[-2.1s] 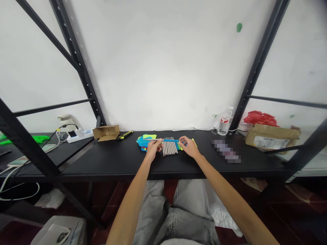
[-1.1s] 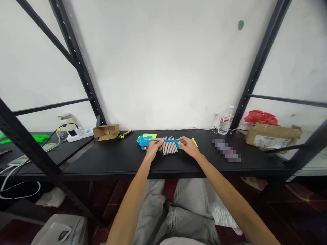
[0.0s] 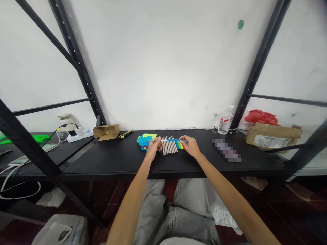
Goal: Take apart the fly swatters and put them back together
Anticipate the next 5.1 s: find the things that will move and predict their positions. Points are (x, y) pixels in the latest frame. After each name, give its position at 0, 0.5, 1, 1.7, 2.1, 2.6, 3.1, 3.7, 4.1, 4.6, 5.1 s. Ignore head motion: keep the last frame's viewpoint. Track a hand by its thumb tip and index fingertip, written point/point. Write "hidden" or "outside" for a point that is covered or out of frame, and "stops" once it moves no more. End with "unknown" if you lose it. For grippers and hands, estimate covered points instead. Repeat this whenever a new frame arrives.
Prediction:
blue swatter handle: (175, 140) (175, 140) (176, 140) (175, 141) (175, 141) (177, 146) (179, 145) stops
metal swatter rod: (160, 140) (160, 141) (160, 141) (161, 140) (161, 141) (164, 142) (166, 139) (167, 138) (168, 138) (167, 139) (167, 141)
blue swatter head: (144, 141) (144, 141) (144, 141) (144, 141) (144, 141) (144, 141) (144, 141) (145, 139) (142, 137) (138, 133) (144, 137)
left hand: (161, 137)/(160, 141) (162, 139)/(162, 141) (163, 139)/(162, 142) (161, 137)/(160, 140) (161, 139)/(161, 140) (166, 142)/(166, 145) (165, 141)/(163, 142) (149, 144)/(146, 141) (143, 141)/(142, 138) (136, 140)/(133, 139) (148, 139)/(135, 135)
right hand: (181, 141)/(179, 140) (181, 141)/(180, 140) (181, 140)/(180, 141) (179, 142)/(180, 141) (179, 142)/(180, 143) (176, 145)/(175, 145) (176, 145)/(176, 145) (177, 144)/(177, 144) (177, 143)/(178, 145) (177, 144)/(177, 145) (180, 146)/(176, 145)

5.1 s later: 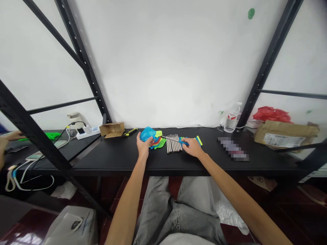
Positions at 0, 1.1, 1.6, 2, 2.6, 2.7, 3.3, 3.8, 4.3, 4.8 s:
blue swatter handle: (185, 143) (184, 143) (184, 143) (184, 143) (185, 143) (186, 142) (187, 142) (187, 143) (185, 142) (182, 137)
blue swatter head: (148, 134) (151, 135) (152, 135) (151, 135) (153, 134) (153, 134) (155, 134) (156, 134) (154, 133) (148, 133)
left hand: (152, 136)/(139, 132) (156, 137)/(144, 133) (156, 136)/(145, 134) (155, 136)/(146, 134) (156, 138)/(146, 134) (156, 138)/(146, 134) (156, 138)/(148, 134) (158, 139)/(149, 134) (155, 138)/(147, 133) (150, 136)/(141, 133)
right hand: (184, 144)/(180, 143) (184, 145)/(179, 142) (184, 145)/(179, 142) (184, 145)/(179, 142) (186, 144)/(180, 142) (186, 144)/(181, 142) (187, 144)/(182, 142) (187, 144)/(182, 142) (185, 144)/(180, 141) (185, 138)/(186, 135)

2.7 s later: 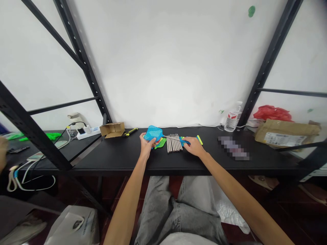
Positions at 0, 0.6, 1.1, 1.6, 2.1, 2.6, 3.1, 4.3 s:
blue swatter handle: (186, 142) (187, 141) (188, 142) (185, 142) (183, 136) (182, 136) (182, 138) (180, 128)
metal swatter rod: (172, 138) (173, 138) (174, 138) (171, 138) (168, 134) (167, 134) (167, 135) (167, 129)
left hand: (156, 138)/(147, 134) (157, 138)/(148, 134) (158, 139)/(150, 134) (155, 138)/(147, 133) (150, 136)/(141, 133) (149, 136)/(140, 134) (150, 136)/(141, 133) (161, 142)/(160, 139)
right hand: (186, 144)/(181, 141) (187, 143)/(182, 141) (187, 143)/(182, 142) (185, 143)/(181, 141) (186, 137)/(186, 135) (186, 137)/(185, 135) (186, 139)/(185, 139) (186, 128)/(187, 128)

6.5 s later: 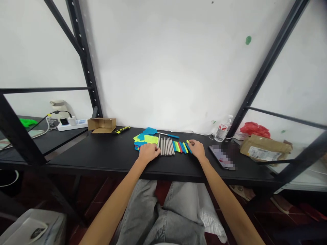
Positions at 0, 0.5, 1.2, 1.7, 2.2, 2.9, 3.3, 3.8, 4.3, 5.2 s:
yellow swatter handle: (189, 144) (189, 140) (176, 146) (178, 146) (176, 147) (178, 146) stops
metal swatter rod: (158, 142) (159, 132) (155, 136) (162, 140) (163, 141) (166, 141) stops
yellow swatter head: (149, 140) (149, 140) (149, 140) (149, 140) (149, 140) (149, 140) (149, 140) (149, 140) (148, 139) (143, 130)
left hand: (158, 148)/(155, 152) (153, 139)/(152, 132) (165, 138)/(161, 138) (166, 138)/(162, 139) (172, 145)/(168, 143) (163, 137)/(163, 139) (164, 138)/(164, 140) (164, 138)/(161, 136) (151, 144)/(151, 142) (152, 135)/(150, 134)
right hand: (189, 143)/(189, 141) (190, 141)/(188, 138) (174, 146)/(173, 144) stops

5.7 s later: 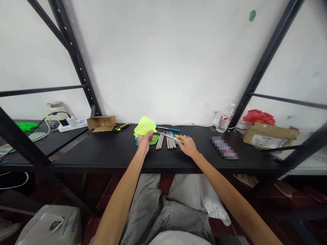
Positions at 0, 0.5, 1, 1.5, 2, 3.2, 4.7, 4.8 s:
yellow swatter handle: (180, 140) (181, 140) (182, 141) (182, 141) (181, 141) (172, 129) stops
metal swatter rod: (166, 135) (166, 135) (167, 135) (169, 136) (170, 136) (162, 127) stops
yellow swatter head: (145, 126) (146, 126) (147, 126) (151, 127) (152, 127) (149, 127) stops
left hand: (153, 131)/(151, 130) (154, 131)/(151, 132) (156, 132)/(153, 133) (159, 133)/(157, 133) (162, 135)/(160, 134) (154, 132)/(155, 134) (159, 142)/(156, 144) (160, 143)/(156, 144)
right hand: (176, 140)/(175, 140) (177, 139)/(175, 139) (178, 139)/(176, 141) (178, 139)/(177, 145) (178, 140)/(177, 146) (178, 129)/(178, 128) (189, 139)/(189, 139) (190, 139)/(189, 139)

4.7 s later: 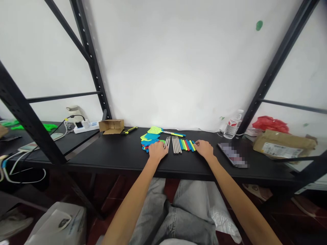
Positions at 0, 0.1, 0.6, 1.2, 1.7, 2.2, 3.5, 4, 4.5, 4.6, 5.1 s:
blue swatter handle: (195, 145) (195, 145) (195, 145) (194, 142) (189, 139) (176, 135) (179, 137) (179, 138) (179, 138) (179, 138) (177, 139)
metal swatter rod: (166, 143) (167, 143) (167, 143) (167, 139) (162, 138) (161, 134) (163, 136) (164, 137) (163, 137) stops
left hand: (165, 146)/(163, 148) (166, 147)/(163, 148) (167, 147)/(162, 149) (167, 144)/(164, 149) (166, 138)/(165, 139) (167, 133)/(166, 132) (166, 135)/(166, 134) (167, 136)/(168, 136) (166, 134)/(168, 136) (167, 134)/(168, 136) (168, 135)/(171, 138)
right hand: (195, 145)/(195, 144) (196, 144)/(195, 144) (195, 143)/(195, 143) (195, 142)/(195, 142) (190, 140)/(189, 139) (179, 137)/(177, 134) (182, 138)/(179, 138) (182, 139)/(179, 137) (182, 139)/(178, 137) (181, 140)/(178, 138) (180, 140)/(176, 139)

